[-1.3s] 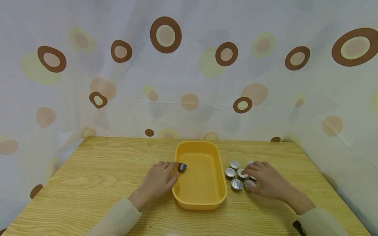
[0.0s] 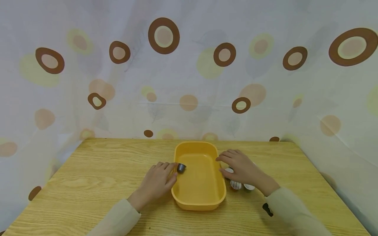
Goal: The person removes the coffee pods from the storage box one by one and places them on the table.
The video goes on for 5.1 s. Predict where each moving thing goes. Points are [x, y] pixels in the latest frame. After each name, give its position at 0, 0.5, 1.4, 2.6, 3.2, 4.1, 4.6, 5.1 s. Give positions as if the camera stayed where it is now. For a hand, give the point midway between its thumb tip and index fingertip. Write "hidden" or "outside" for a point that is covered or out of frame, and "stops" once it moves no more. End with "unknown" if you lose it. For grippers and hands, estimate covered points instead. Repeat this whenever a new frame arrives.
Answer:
right hand: [220, 164] [209, 164] [196, 165] [189, 165] [189, 166] [188, 167] stops

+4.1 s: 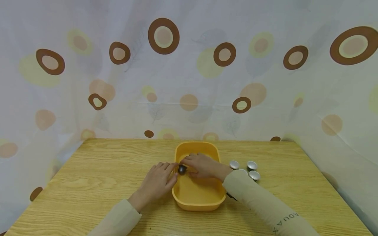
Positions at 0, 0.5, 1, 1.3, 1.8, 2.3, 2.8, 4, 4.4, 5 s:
dark coffee pod with foil lid: [182, 169] [183, 170] [186, 171] [187, 173] [188, 173] [190, 173] [192, 170] [208, 162] [217, 159] [233, 161]
right hand: [189, 167] [188, 169] [189, 170] [191, 171] [192, 172] [194, 172] [194, 169] [207, 162] [215, 159] [230, 160]

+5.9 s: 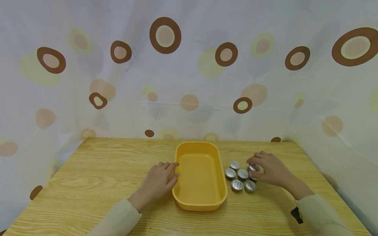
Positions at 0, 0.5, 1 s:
dark coffee pod with foil lid: [254, 168] [264, 170] hidden
right hand: [250, 167] [260, 168] unknown

